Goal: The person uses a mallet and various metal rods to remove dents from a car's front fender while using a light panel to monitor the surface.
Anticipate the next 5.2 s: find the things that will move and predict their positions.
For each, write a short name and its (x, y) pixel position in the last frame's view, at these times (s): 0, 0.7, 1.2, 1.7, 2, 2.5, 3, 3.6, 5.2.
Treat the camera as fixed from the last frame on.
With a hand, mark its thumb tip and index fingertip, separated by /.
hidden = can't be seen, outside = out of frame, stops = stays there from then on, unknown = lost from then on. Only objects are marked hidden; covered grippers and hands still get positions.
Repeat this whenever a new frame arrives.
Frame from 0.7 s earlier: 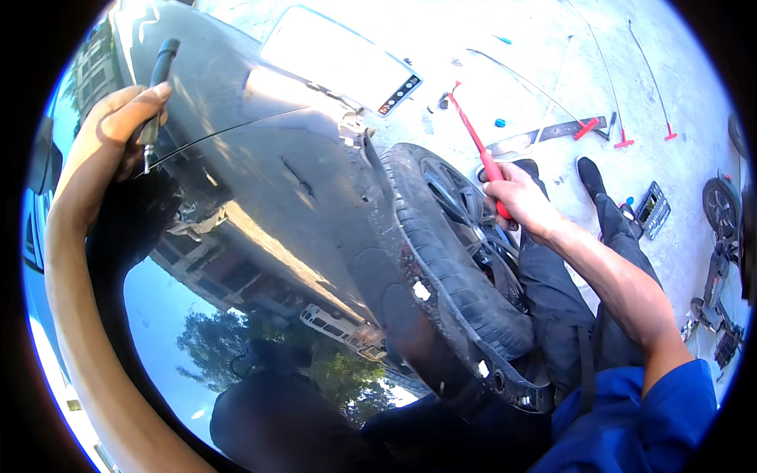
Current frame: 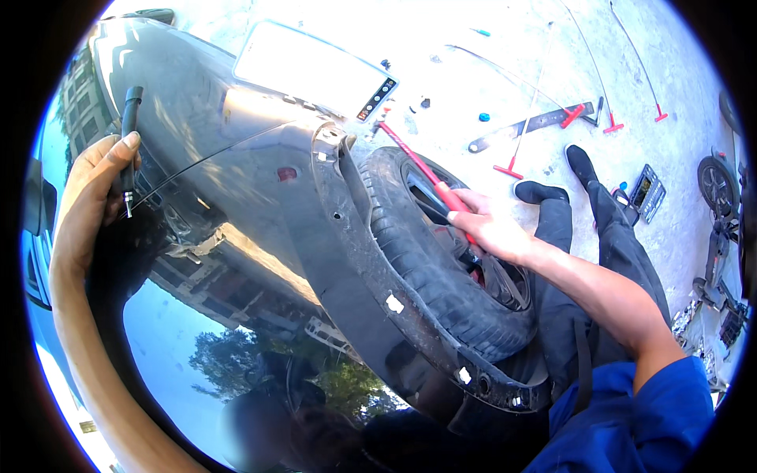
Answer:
red-handled mallet: (428, 174) (373, 153) (374, 150) (386, 117) (378, 117) (365, 134) (388, 107) (391, 106) (624, 116)
black tap-down punch: (129, 148) (149, 160) (150, 167) (144, 174) (140, 172) (138, 175) (140, 174) (139, 176) hidden
left hand: (135, 132)/(126, 174) (153, 138)/(141, 179) (153, 142)/(139, 181) (150, 145)/(140, 184) (151, 149)/(143, 183) (149, 155)/(142, 186) (150, 154)/(138, 190) (150, 156)/(141, 190) (180, 164)/(173, 152)
right hand: (452, 216)/(445, 205) (397, 202)/(388, 185) (404, 197)/(398, 182) (399, 164)/(392, 156) (395, 157)/(391, 156) (395, 169)/(391, 165) (399, 160)/(395, 160) (404, 158)/(399, 157) (622, 150)/(623, 150)

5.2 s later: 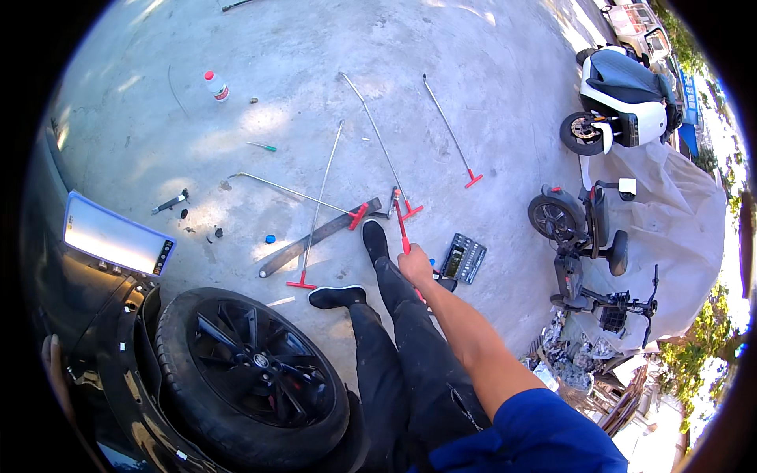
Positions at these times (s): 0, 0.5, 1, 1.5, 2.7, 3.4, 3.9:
red-handled mallet: (401, 225) (378, 213) (372, 181) (355, 170) (340, 150) stops
black tap-down punch: hidden (382, 307) (370, 265) (353, 214) (353, 171) stops
long metal rod with thin red T-handle: (321, 199) (321, 199) (321, 199) (321, 199) (321, 199) (327, 204) (345, 203)
left hand: (54, 351)/(47, 332) (378, 300)/(385, 310) (362, 250)/(368, 258) (357, 203)/(361, 211) (407, 233)/(411, 232) (340, 235)/(322, 232) (345, 226)/(342, 232)
right hand: (404, 255)/(409, 251) (404, 230)/(406, 223) (399, 195)/(396, 191) (376, 186)/(375, 184) (390, 173)/(401, 162) (366, 235)/(364, 228) (375, 255)/(374, 250)

